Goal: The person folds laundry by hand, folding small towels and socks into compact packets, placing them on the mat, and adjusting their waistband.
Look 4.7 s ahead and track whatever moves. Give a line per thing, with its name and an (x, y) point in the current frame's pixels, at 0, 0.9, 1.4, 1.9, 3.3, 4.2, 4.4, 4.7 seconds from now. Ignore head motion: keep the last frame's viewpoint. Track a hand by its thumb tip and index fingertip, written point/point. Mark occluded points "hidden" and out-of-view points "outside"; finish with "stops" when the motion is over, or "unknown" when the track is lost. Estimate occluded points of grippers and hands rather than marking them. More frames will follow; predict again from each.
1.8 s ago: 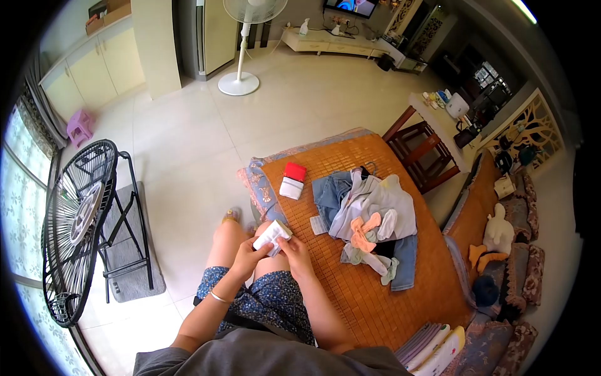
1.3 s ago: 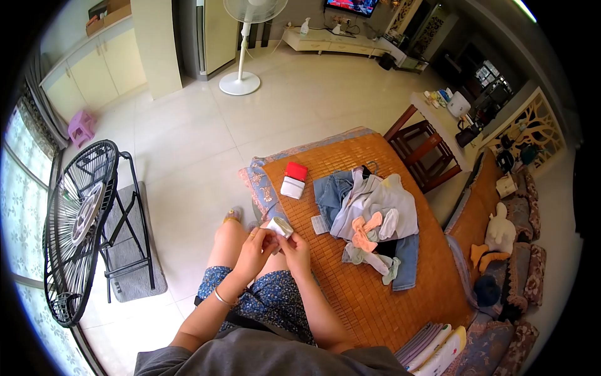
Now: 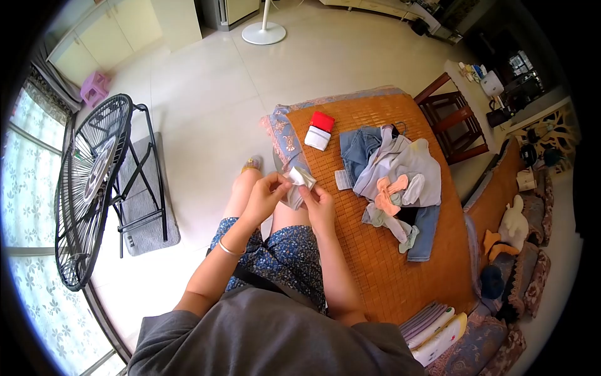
white folded socks: (298, 185) (299, 184) (304, 181) (302, 187) (302, 217) (293, 199) (286, 208) (295, 194)
left hand: (289, 185)/(288, 186) (286, 197)/(283, 190) (282, 187)/(279, 187) (286, 187)/(289, 182) (303, 218)/(298, 207) (299, 181)/(305, 183) (303, 193)/(309, 189) (292, 194)/(300, 194)
right hand: (302, 186)/(299, 183) (307, 190)/(305, 182) (315, 188)/(311, 177) (315, 193)/(306, 186) (315, 205)/(300, 197) (310, 196)/(298, 182) (302, 207)/(287, 198) (310, 192)/(299, 183)

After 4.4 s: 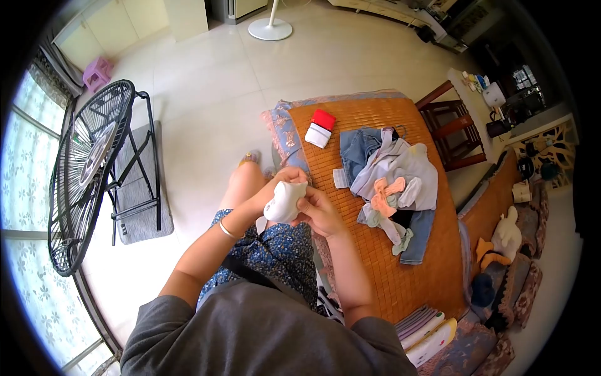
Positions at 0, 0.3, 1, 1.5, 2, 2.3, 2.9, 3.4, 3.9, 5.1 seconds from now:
white folded socks: (285, 201) (294, 188) (295, 177) (290, 183) (275, 172) (274, 175) (281, 175) (286, 177) (281, 175) (287, 183)
left hand: (302, 187)/(308, 183) (291, 187)/(299, 188) (290, 173)/(300, 173) (289, 179)/(286, 177) (271, 162)/(272, 167) (264, 160)/(268, 166) (286, 175)/(280, 167) (289, 178)/(284, 175) (276, 169)/(283, 168) (289, 193)/(291, 176)
right hand: (301, 200)/(286, 191) (310, 186)/(299, 176) (306, 181)/(302, 169) (290, 186)/(289, 178) (283, 186)/(289, 183) (292, 182)/(290, 184) (291, 179)/(295, 175) (301, 177)/(303, 180) (292, 178)/(293, 172) (303, 192)/(309, 191)

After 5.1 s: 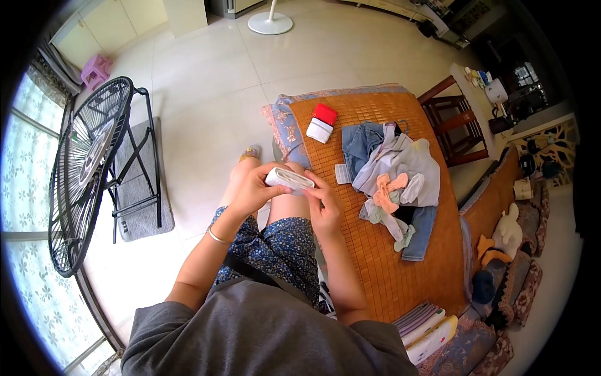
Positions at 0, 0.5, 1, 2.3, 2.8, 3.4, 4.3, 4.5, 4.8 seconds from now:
white folded socks: (289, 180) (298, 181) (303, 186) (297, 175) (295, 176) (289, 181) (290, 179) (292, 186) (294, 188)
left hand: (291, 191)/(292, 173) (285, 179)/(285, 164) (284, 186)/(284, 181) (288, 158)/(291, 161) (293, 167)/(285, 169) (289, 183)/(295, 170) (293, 175)/(297, 167) (297, 183)/(299, 177) (297, 186)/(301, 180)
right hand: (305, 189)/(312, 188) (302, 192)/(307, 175) (305, 195)/(309, 181) (307, 172)/(306, 167) (299, 170)/(305, 171) (313, 182)/(313, 174) (317, 180)/(314, 177) stops

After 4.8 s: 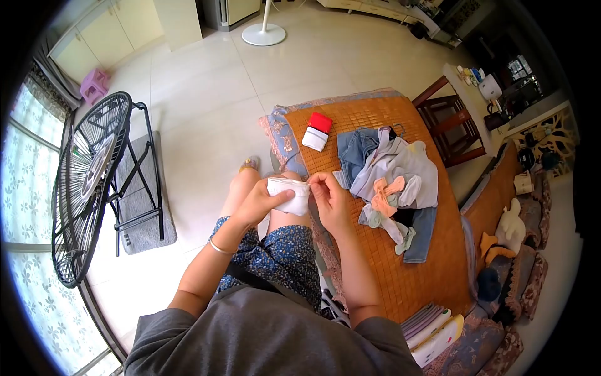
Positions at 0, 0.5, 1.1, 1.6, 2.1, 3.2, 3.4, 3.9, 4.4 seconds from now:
left hand: (292, 194)/(296, 188) (278, 182)/(287, 170) (280, 180)/(294, 186) (284, 183)/(296, 187) (289, 186)/(297, 190) (291, 183)/(291, 183) (291, 180)/(293, 182) (290, 184)/(291, 186) (298, 192)/(291, 192)
right hand: (311, 185)/(310, 183) (304, 193)/(302, 186) (304, 200)/(304, 194) (301, 208)/(303, 204) (303, 209)/(305, 206) (293, 196)/(300, 191) (295, 195)/(300, 193) (304, 188)/(302, 193) (300, 185)/(303, 190)

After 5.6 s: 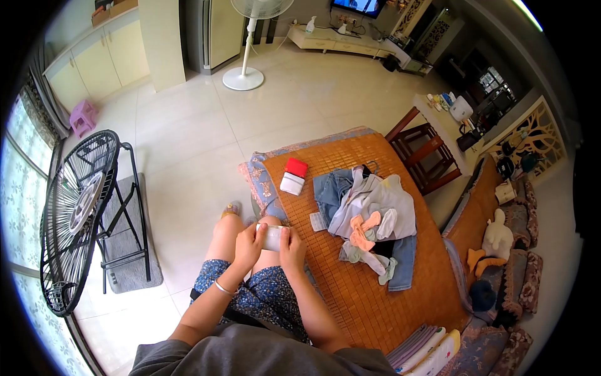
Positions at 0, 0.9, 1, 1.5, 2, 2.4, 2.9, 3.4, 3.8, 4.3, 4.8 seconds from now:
white folded socks: (272, 238) (252, 239) (253, 240) (255, 244) (259, 244) (263, 233) (272, 233) (273, 237) (270, 236) (274, 235) (273, 230)
left hand: (264, 225)/(261, 235) (240, 225)/(242, 235) (241, 225)/(243, 236) (245, 225)/(247, 238) (248, 223)/(249, 238) (250, 213)/(253, 230) (265, 219)/(263, 229) (266, 225)/(265, 231) (259, 219)/(260, 228) (262, 220)/(264, 228) (265, 217)/(261, 225)
right hand: (285, 229)/(283, 236) (256, 326)/(244, 321) (253, 323)/(242, 317) (241, 315)/(240, 313) (241, 308)/(241, 307) (267, 256)/(261, 261) (287, 220)/(281, 224) (282, 225)/(282, 231) (286, 225)/(284, 232) (291, 224)/(286, 231) (289, 219)/(283, 224)

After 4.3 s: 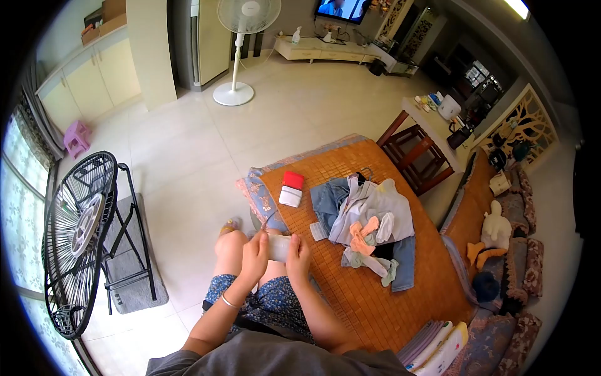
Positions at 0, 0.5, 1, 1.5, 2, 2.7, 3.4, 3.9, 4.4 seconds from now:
white folded socks: (279, 247) (278, 243) (274, 242) (271, 236) (275, 232) (276, 233) (276, 242) (277, 249) (274, 250)
left hand: (267, 234)/(269, 241) (270, 231)/(266, 239) (261, 226)/(261, 236) (266, 230)/(260, 231) (261, 225)/(261, 227) (266, 234)/(265, 226) (267, 239)/(266, 232) (269, 245)/(265, 240) (267, 243)/(262, 239)
right hand: (294, 235)/(290, 243) (293, 231)/(287, 236) (293, 232)/(281, 235) (279, 235)/(278, 236) (283, 229)/(282, 230) (291, 231)/(287, 226) (287, 240)/(290, 230) (287, 250)/(287, 241) (287, 249)/(292, 244)

